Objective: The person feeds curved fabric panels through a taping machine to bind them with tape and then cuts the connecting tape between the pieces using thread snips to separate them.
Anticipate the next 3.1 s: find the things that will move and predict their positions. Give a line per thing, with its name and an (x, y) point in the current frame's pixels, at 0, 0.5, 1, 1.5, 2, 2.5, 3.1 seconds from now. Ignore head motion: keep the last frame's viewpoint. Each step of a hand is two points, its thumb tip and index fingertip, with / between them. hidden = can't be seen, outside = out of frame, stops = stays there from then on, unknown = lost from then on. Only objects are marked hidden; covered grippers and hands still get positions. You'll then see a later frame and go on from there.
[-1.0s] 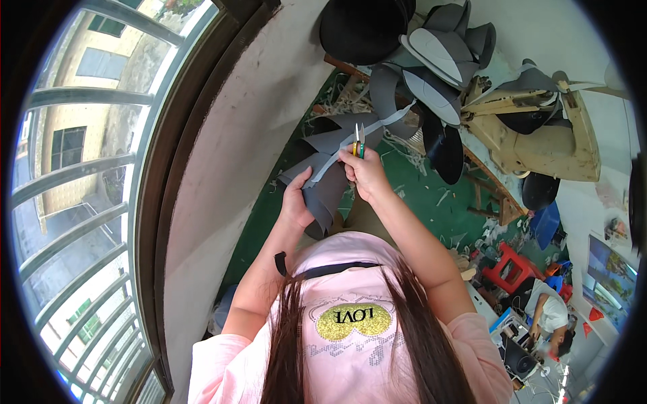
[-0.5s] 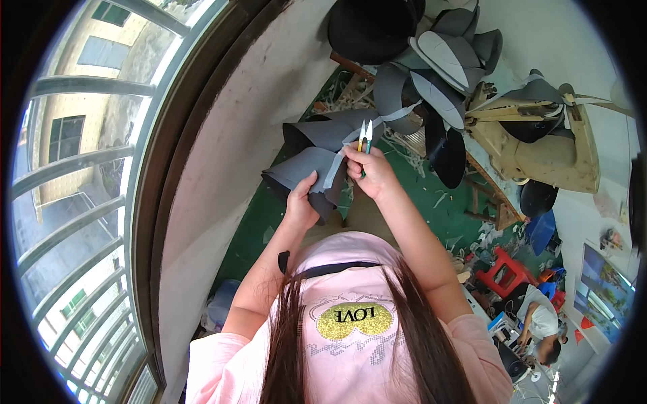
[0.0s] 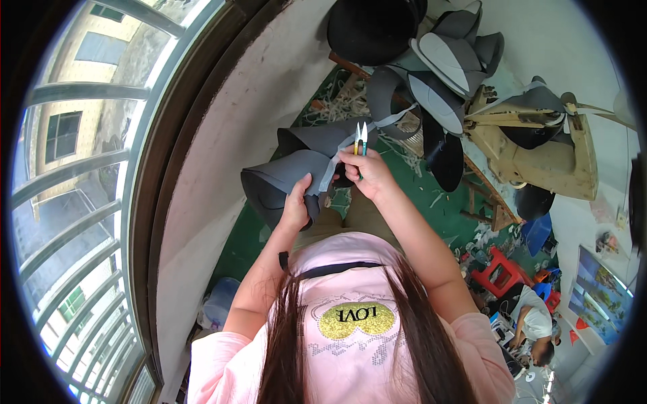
thread snips with yellow and green handles: (361, 142) (365, 141) (355, 148) (349, 138) (351, 140) (348, 144) (352, 158)
curved gray fabric panel: (283, 185) (285, 194) (294, 194) (273, 216) (278, 215) (259, 223) (282, 207)
curved gray fabric panel: (319, 138) (315, 130) (323, 135) (315, 130) (302, 135) (309, 139) (324, 161)
light gray binding tape strip: (347, 144) (350, 146) (343, 148) (337, 145) (340, 146) (336, 152) (342, 158)
left hand: (307, 175)/(324, 172) (292, 176)/(307, 172) (302, 179)/(313, 175) (287, 192)/(300, 187) (287, 187)/(298, 183) (286, 178)/(290, 177) (296, 171)/(317, 172)
right hand: (342, 154)/(344, 154) (349, 150)/(351, 153) (337, 160)/(342, 162) (339, 146)/(340, 151) (338, 148)/(340, 155) (336, 154)/(338, 159) (339, 167)/(343, 171)

